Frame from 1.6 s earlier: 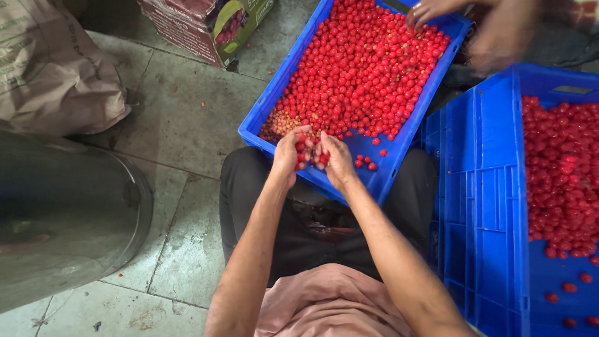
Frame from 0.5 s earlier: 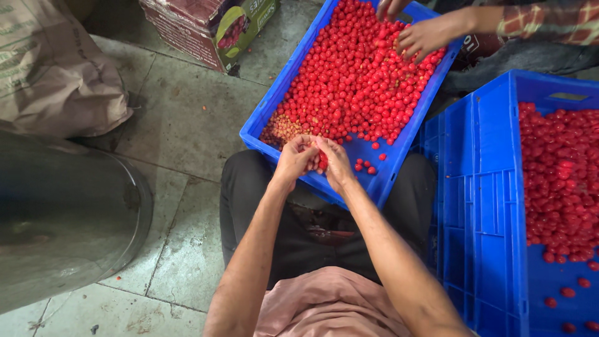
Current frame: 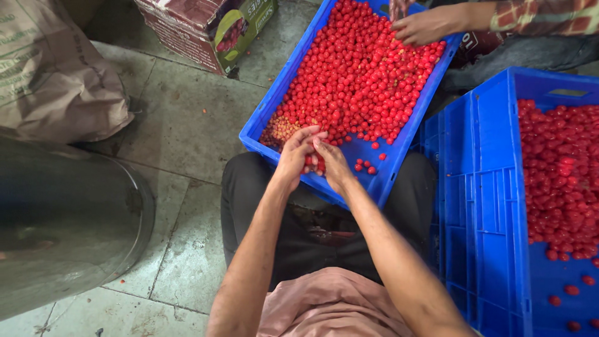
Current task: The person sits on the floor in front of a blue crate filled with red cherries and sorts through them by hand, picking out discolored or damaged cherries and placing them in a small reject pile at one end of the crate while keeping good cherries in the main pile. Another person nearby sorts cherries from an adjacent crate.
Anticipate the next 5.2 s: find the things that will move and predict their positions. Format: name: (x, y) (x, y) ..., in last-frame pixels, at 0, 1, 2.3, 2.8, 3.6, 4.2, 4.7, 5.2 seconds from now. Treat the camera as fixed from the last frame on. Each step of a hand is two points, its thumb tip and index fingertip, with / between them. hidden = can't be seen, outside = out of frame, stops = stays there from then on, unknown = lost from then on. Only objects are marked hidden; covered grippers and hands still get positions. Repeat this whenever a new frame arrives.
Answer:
left hand: (311, 145)/(316, 128) (316, 141)/(322, 143) (318, 143)/(320, 143) (317, 144)/(322, 141) (315, 146)/(317, 147) (302, 138)/(310, 135) (318, 145)/(320, 144) (318, 146)/(320, 146)

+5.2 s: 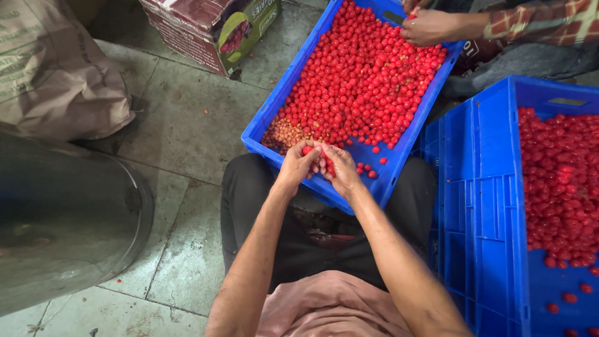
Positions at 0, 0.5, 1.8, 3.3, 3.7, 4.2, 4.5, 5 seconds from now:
left hand: (319, 149)/(321, 149) (297, 138)/(309, 133) (318, 143)/(318, 145) (320, 145)/(324, 147) (307, 138)/(306, 136) (319, 153)/(324, 124) (321, 144)/(322, 136) (322, 145)/(324, 146)

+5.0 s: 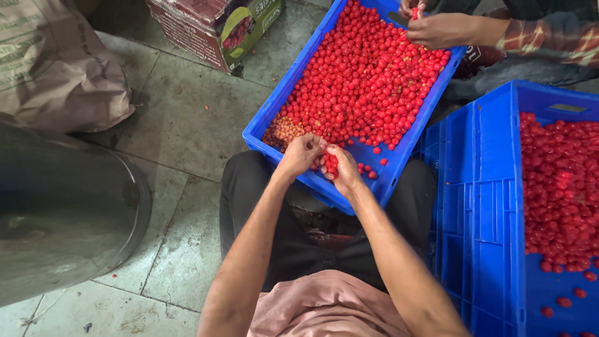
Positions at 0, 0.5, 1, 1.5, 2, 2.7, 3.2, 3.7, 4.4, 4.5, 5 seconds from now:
handful of red cherries: (329, 164) (367, 156) hidden hidden hidden hidden hidden hidden hidden hidden hidden
left hand: (323, 145)/(325, 146) (307, 134)/(307, 130) (319, 135)/(319, 133) (308, 135)/(311, 127) (316, 136)/(316, 129) (319, 136)/(318, 131) stops
right hand: (329, 147)/(323, 150) (388, 136)/(365, 139) outside (322, 167)/(313, 166) (339, 172)/(337, 166) (348, 182)/(352, 173) (340, 155)/(334, 145) (358, 184)/(359, 178) (345, 160)/(343, 148) (341, 163)/(335, 151) (345, 191)/(346, 191)

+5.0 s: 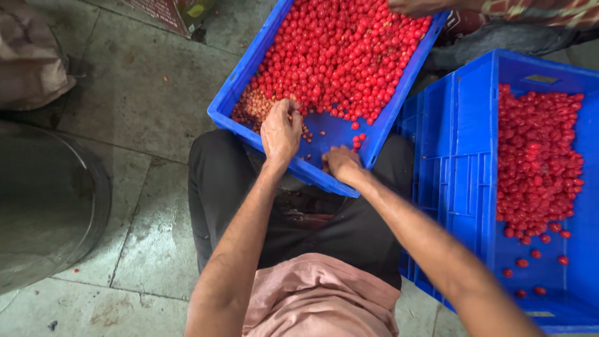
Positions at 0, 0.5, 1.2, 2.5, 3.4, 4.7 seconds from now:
handful of red cherries: (334, 166) (334, 168) (324, 154) (303, 126) (292, 132) (290, 136)
left hand: (296, 113)/(294, 108) (298, 114)/(297, 110) (311, 118)/(306, 116) (297, 107)/(304, 106) (293, 119)/(299, 119) (284, 119)/(291, 117)
right hand: (323, 167)/(323, 167) (316, 170)/(317, 169) (304, 150)/(308, 157) (319, 105)/(318, 103) (304, 118)/(295, 122) (304, 115)/(291, 127)

